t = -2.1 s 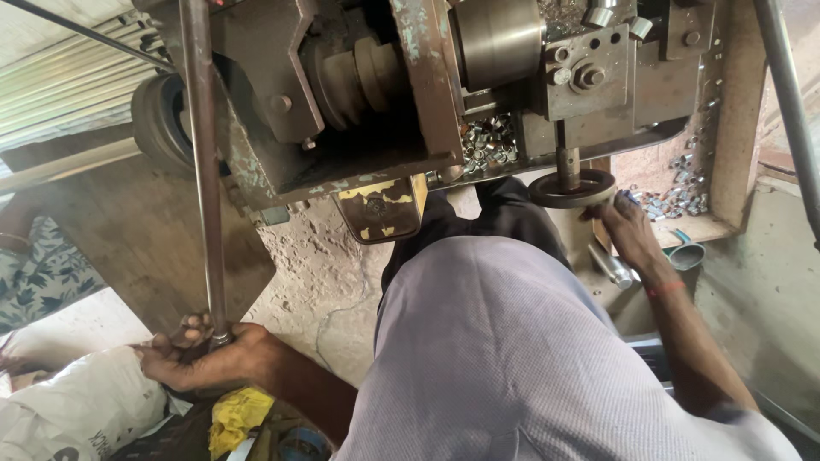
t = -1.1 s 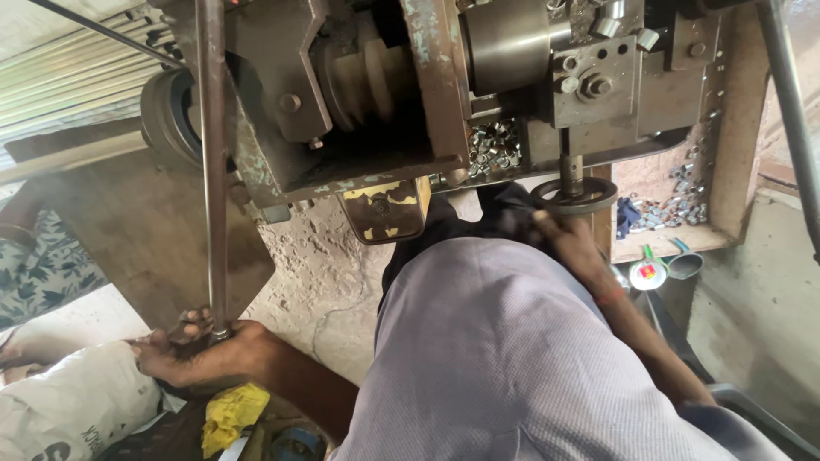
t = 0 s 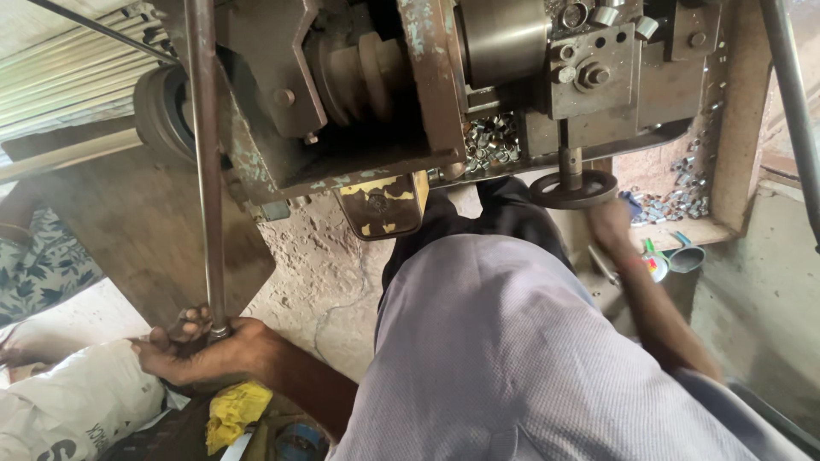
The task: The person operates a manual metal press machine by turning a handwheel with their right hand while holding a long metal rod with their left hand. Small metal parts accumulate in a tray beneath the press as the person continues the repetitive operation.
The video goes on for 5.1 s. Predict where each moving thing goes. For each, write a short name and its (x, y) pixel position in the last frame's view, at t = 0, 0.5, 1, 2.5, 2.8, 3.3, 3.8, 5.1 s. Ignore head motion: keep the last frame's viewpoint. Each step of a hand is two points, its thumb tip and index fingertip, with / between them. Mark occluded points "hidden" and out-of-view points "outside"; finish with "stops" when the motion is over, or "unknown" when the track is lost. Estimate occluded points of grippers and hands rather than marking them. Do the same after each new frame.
left hand: (137, 354)/(144, 332) (149, 359)/(167, 337) (138, 356)/(150, 337) (136, 356)/(157, 335) (139, 356)/(161, 338) (137, 352)/(157, 334) (139, 352)/(159, 332) (137, 354)/(149, 332)
right hand: (578, 191)/(574, 197) (568, 197)/(559, 190) (554, 200)/(552, 192) (527, 214)/(533, 209) (555, 196)/(555, 190) (539, 217)/(539, 217) (642, 181)/(594, 204) (547, 212)/(532, 198)

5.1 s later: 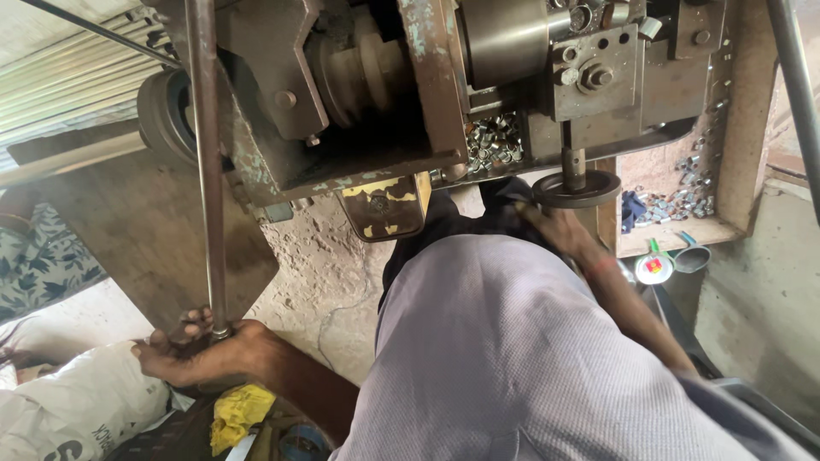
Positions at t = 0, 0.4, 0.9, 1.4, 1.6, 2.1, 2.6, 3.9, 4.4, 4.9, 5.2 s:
right hand: (547, 212)/(531, 199) (536, 211)/(540, 206) (643, 177)/(595, 197) (534, 198)/(533, 200) (591, 196)/(584, 198) (565, 196)/(556, 186) (550, 204)/(549, 195) (604, 209)/(590, 213) (544, 198)/(546, 194) (548, 216)/(544, 223) (645, 179)/(594, 196)

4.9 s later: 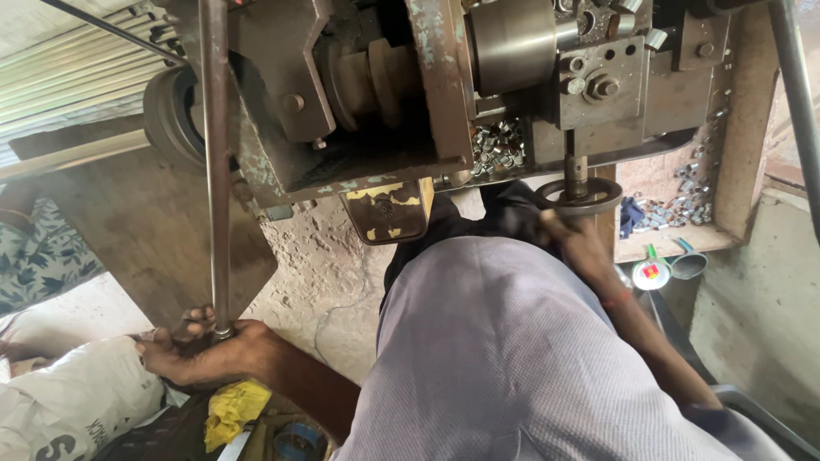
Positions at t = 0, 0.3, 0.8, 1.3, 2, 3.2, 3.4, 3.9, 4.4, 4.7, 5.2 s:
round metal handwheel: (579, 196) (578, 196) (580, 193) (577, 190) (581, 196) (586, 196) (609, 209) (611, 216) (578, 201) stops
long steel lever rod: (218, 166) (217, 168) (217, 164) (212, 163) (219, 167) (229, 164) (265, 153) (279, 150) (224, 172) stops
left hand: (140, 352)/(154, 331) (143, 350)/(160, 331) (143, 349)/(155, 330) (136, 351)/(148, 330) (142, 350)/(152, 333) (150, 336)/(167, 320) (166, 303)/(181, 286) (171, 300)/(191, 278) (146, 354)/(151, 335) (147, 357)/(155, 340) (144, 351)/(158, 333)
right hand: (548, 217)/(543, 224) (646, 182)/(594, 198) (595, 196)/(576, 223) (567, 223)/(558, 235) (595, 204)/(590, 196) (533, 206)/(541, 200) (628, 222)/(619, 226) (598, 226)/(584, 216) (554, 213)/(553, 204) (635, 189)/(594, 189) (646, 183)/(598, 195)

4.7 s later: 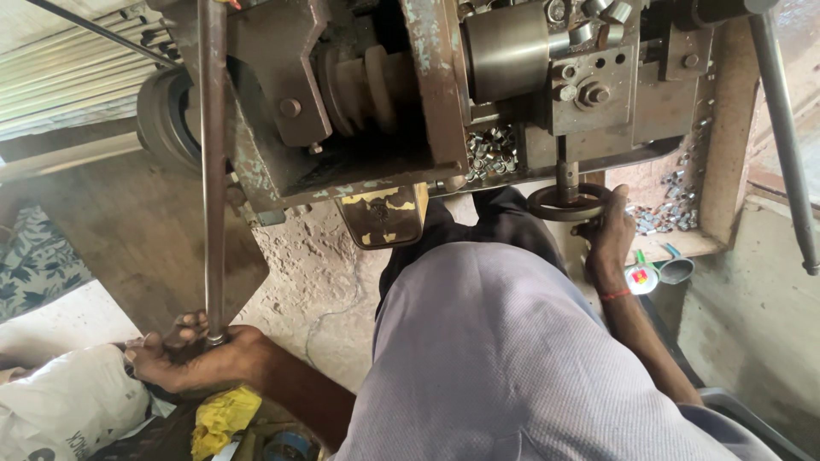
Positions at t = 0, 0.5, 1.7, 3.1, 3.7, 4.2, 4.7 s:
left hand: (134, 358)/(143, 341) (132, 352)/(146, 334) (135, 353)/(139, 337) (135, 354)/(149, 335) (145, 356)/(164, 338) (131, 355)/(145, 338) (151, 353)/(168, 335)
right hand: (625, 191)/(585, 191) (636, 185)/(588, 197) (556, 230)/(562, 204) (546, 207)/(545, 201) (570, 205)/(560, 197) (550, 211)/(557, 195) (649, 185)/(605, 219)

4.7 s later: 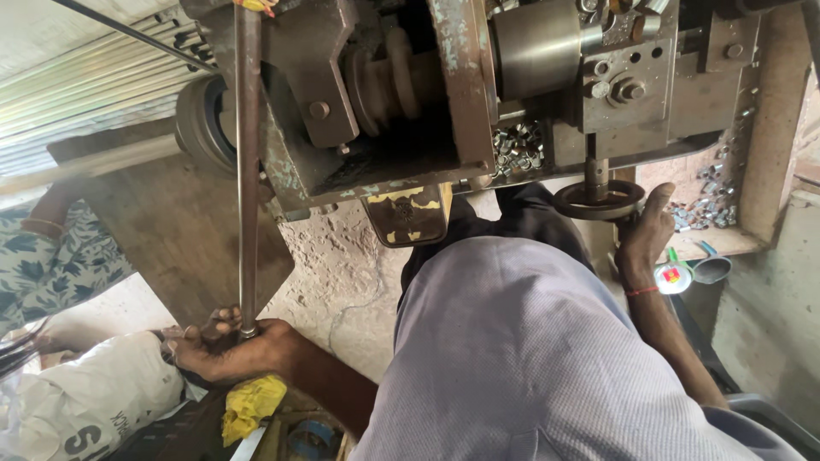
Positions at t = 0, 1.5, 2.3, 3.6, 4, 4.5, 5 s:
left hand: (177, 347)/(193, 331) (162, 351)/(170, 333) (168, 346)/(181, 330) (159, 354)/(174, 334) (163, 348)/(177, 332) (172, 349)/(186, 330) (168, 344)/(184, 327)
right hand: (672, 186)/(626, 220) (551, 224)/(540, 211) (667, 184)/(612, 197) (546, 213)/(554, 211) (563, 210)/(563, 202) (669, 182)/(617, 208) (550, 216)/(537, 202)

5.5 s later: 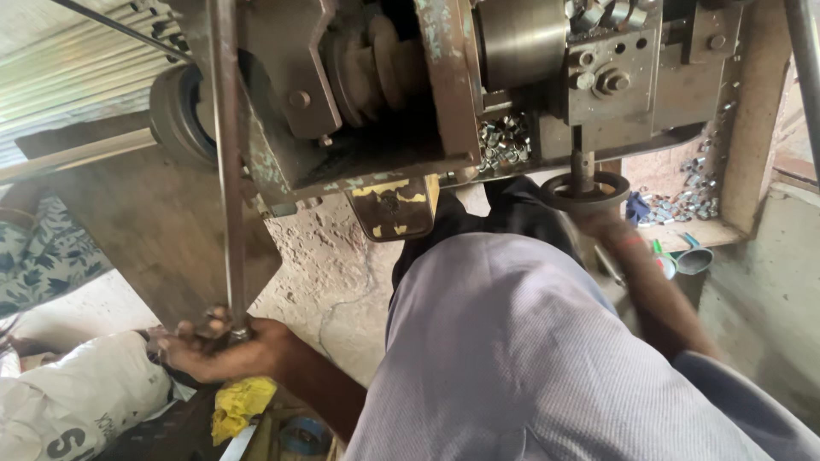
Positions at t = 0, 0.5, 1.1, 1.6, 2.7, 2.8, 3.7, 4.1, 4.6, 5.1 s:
left hand: (170, 353)/(183, 335) (157, 347)/(175, 334) (161, 350)/(175, 332) (162, 356)/(180, 330) (153, 346)/(167, 329) (154, 347)/(166, 331) (156, 347)/(168, 331) (150, 349)/(170, 330) (166, 349)/(181, 331) (150, 346)/(164, 329)
right hand: (563, 197)/(540, 186) (606, 212)/(600, 203) (658, 179)/(606, 195) (600, 195)/(591, 204) (576, 220)/(578, 204) (602, 208)/(596, 198) (655, 178)/(612, 203) (589, 195)/(582, 198) (586, 202)/(571, 194) (575, 196)/(578, 181)

